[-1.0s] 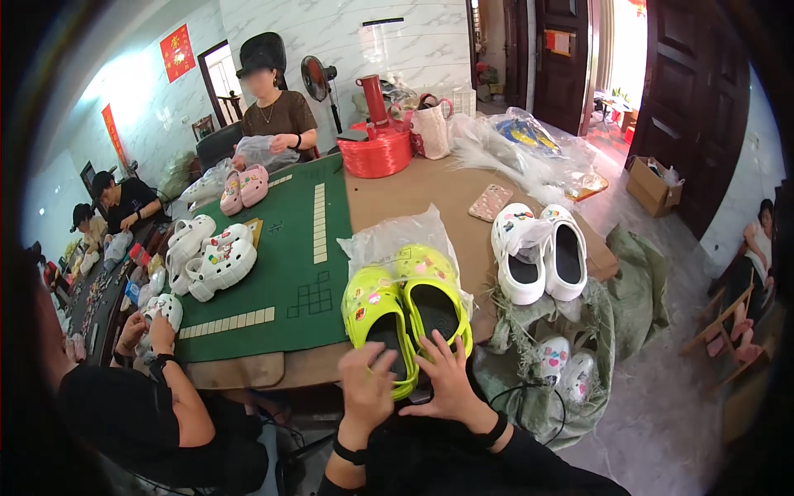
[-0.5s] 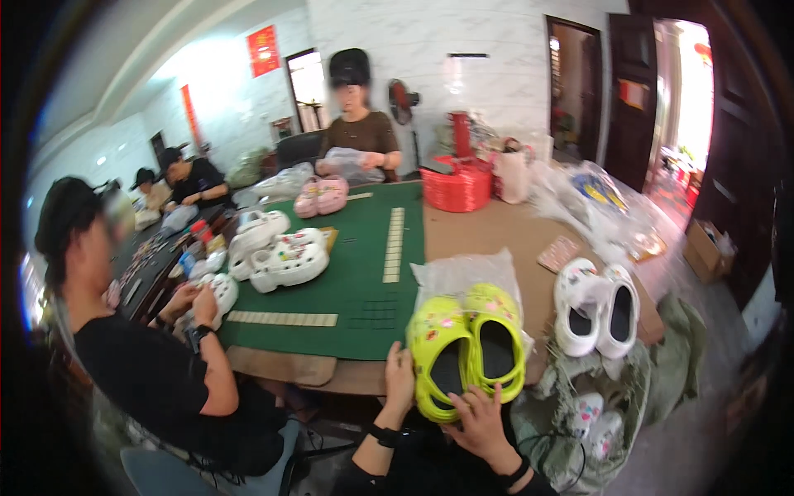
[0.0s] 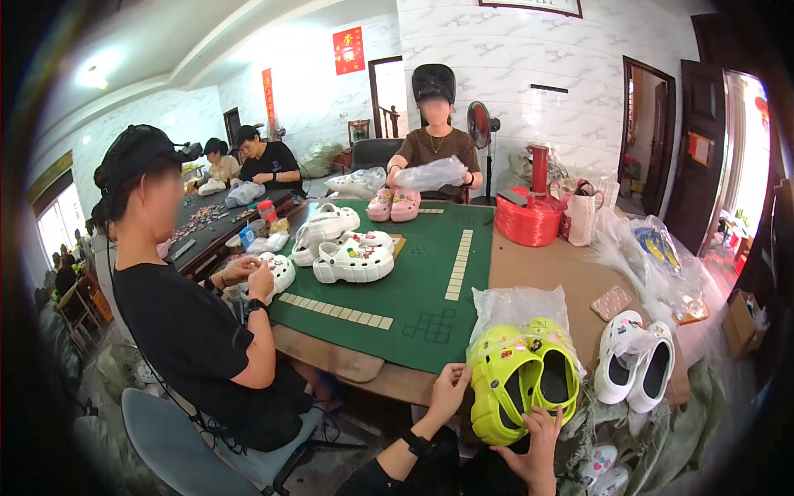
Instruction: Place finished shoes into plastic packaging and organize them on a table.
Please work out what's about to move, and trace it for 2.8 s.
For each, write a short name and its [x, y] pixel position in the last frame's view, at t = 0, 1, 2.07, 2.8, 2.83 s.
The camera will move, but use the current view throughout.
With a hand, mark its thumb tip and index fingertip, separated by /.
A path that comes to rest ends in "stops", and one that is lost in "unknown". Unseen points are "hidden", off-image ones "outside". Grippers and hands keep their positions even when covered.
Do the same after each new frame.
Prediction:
lime green clog: [500, 382] [499, 371] [474, 352] [458, 350] [458, 350]
lime green clog: [552, 368] [549, 366] [526, 370] [498, 386] [498, 386]
clear plastic bag: [524, 320] [513, 329] [492, 343] [481, 349] [481, 349]
left hand: [466, 370]/[466, 368] [471, 396]/[466, 396] [433, 400]/[432, 401] [465, 433]/[456, 417] [465, 434]/[454, 417]
right hand: [494, 449]/[524, 420] [500, 434]/[524, 400] [498, 413]/[518, 392] [518, 410]/[525, 406] [518, 410]/[525, 406]

